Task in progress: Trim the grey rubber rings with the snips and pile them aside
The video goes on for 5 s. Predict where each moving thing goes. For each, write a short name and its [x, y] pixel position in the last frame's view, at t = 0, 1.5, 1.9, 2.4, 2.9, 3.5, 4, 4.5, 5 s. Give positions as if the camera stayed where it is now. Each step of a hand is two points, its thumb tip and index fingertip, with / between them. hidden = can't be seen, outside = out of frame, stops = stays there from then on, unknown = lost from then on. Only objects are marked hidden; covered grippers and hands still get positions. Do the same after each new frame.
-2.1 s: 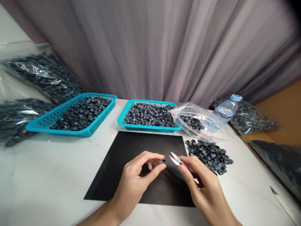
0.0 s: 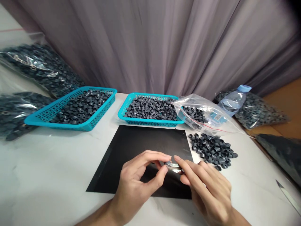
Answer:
small metal thread snips: [178, 168] [177, 169] [177, 170] [175, 175] [175, 174] [175, 172] [178, 174] [185, 166] [186, 157]
grey rubber ring: [167, 163] [168, 165] [167, 165] [166, 170] [165, 169] [166, 168] [166, 168] [168, 168] [166, 164]
left hand: [163, 167]/[169, 163] [164, 168]/[168, 164] [162, 169]/[164, 169] [163, 173]/[163, 174] [162, 173]/[162, 176] [163, 171]/[161, 173] [162, 171]/[162, 173] [163, 171]/[165, 171] [163, 166]/[166, 159]
right hand: [184, 177]/[182, 160] [184, 177]/[181, 162] [183, 178]/[180, 162] [182, 181]/[177, 166] [182, 180]/[178, 165] [182, 180]/[179, 166] [186, 181]/[183, 165] [191, 174]/[186, 158] [191, 164]/[185, 150]

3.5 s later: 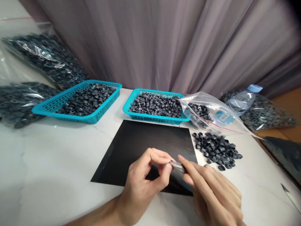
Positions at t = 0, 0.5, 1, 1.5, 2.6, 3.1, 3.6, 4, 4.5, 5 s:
small metal thread snips: [181, 167] [184, 168] [191, 162] [192, 153] [190, 150] [189, 150] [193, 151] [196, 156] [196, 163] [196, 158]
grey rubber ring: [171, 163] [171, 162] [173, 162] [171, 158] [171, 154] [171, 155] [173, 156] [174, 158] [178, 158] [176, 153]
left hand: [167, 165]/[166, 167] [166, 165]/[167, 167] [167, 165]/[170, 164] [168, 160]/[171, 154] [171, 161]/[174, 150] [172, 163]/[176, 153] [175, 161]/[176, 155] [178, 164]/[178, 157] [181, 160]/[185, 160] [176, 154]/[182, 157]
right hand: [187, 175]/[185, 160] [191, 176]/[189, 159] [196, 169]/[193, 153] [196, 160]/[191, 146] [194, 159]/[189, 145] [195, 158]/[189, 144] [198, 157]/[188, 147] [187, 157]/[185, 149] [184, 162]/[183, 156] [190, 158]/[182, 149]

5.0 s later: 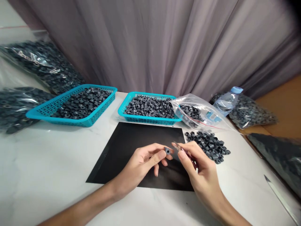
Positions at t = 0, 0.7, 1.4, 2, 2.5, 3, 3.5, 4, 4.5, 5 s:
small metal thread snips: [185, 154] [179, 154] [178, 155] [178, 156] [176, 158] [176, 160] [177, 161] [179, 157] [178, 159] [178, 160]
grey rubber ring: [167, 151] [166, 153] [166, 155] [166, 157] [164, 161] [164, 162] [164, 164] [166, 158] stops
left hand: [167, 152]/[173, 155] [165, 151]/[169, 161] [164, 150]/[169, 163] [165, 151]/[166, 164] [164, 155]/[164, 166] [165, 157]/[163, 168] [165, 158]/[164, 169] [166, 155]/[168, 159] [167, 156]/[168, 163] [167, 157]/[169, 164]
right hand: [180, 155]/[173, 148] [182, 159]/[175, 146] [181, 159]/[174, 147] [181, 160]/[172, 148] [180, 162]/[171, 151] [180, 162]/[170, 153] [183, 163]/[173, 152] stops

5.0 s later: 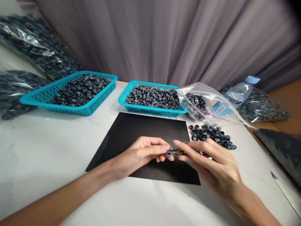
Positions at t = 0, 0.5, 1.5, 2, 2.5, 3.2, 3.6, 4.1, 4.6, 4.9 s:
grey rubber ring: [169, 153] [169, 153] [169, 154] [170, 155] [170, 157] stops
left hand: [170, 148]/[172, 156] [170, 149]/[172, 156] [171, 149]/[172, 156] [172, 151]/[173, 156] [173, 153]/[175, 158] [173, 154]/[176, 160] [173, 155]/[176, 161] [173, 153]/[175, 159] stops
right hand: [186, 154]/[178, 143] [187, 155]/[179, 144] [189, 155]/[179, 144] [190, 157]/[179, 145] [188, 158]/[178, 147] [188, 159]/[180, 149] [188, 160]/[180, 150] [189, 157]/[180, 146] [188, 160]/[179, 149] [188, 159]/[177, 148]

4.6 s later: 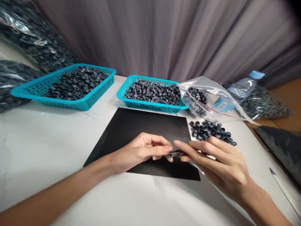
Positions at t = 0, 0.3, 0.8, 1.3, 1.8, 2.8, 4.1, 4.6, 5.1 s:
small metal thread snips: [182, 153] [183, 152] [191, 141] [193, 135] [187, 137] [199, 146] [193, 155] [191, 155] [190, 150]
grey rubber ring: [170, 155] [170, 154] [172, 151] [171, 148] [169, 141] [169, 140] [173, 142] [174, 144] [171, 141]
left hand: [173, 149]/[175, 155] [173, 149]/[175, 155] [174, 147]/[177, 153] [173, 144]/[174, 151] [169, 139]/[171, 143] [170, 143]/[175, 137] [173, 146]/[177, 140] [173, 145]/[178, 141] [173, 145]/[168, 139]
right hand: [189, 156]/[179, 144] [188, 155]/[178, 143] [195, 145]/[186, 133] [188, 136]/[183, 129] [182, 136]/[179, 137] [181, 148]/[182, 140] [179, 150]/[177, 146] [179, 150]/[177, 146] [182, 148]/[179, 145]

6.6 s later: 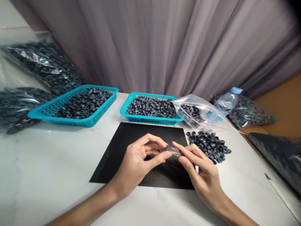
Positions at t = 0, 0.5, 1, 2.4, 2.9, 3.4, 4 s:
small metal thread snips: [179, 154] [179, 154] [180, 153] [190, 152] [184, 156] [235, 133] [217, 132]
grey rubber ring: [168, 148] [169, 149] [170, 150] [168, 154] [170, 156] [221, 122] hidden
left hand: [169, 155]/[164, 148] [170, 155]/[166, 149] [171, 157]/[165, 151] [172, 157]/[165, 148] [173, 160]/[166, 150] [159, 155]/[159, 151] [165, 149]/[166, 152]
right hand: [181, 159]/[175, 143] [182, 159]/[174, 144] [183, 158]/[175, 144] [178, 156]/[176, 149] [173, 158]/[173, 163] [223, 130]/[222, 126] [221, 131]/[213, 123]

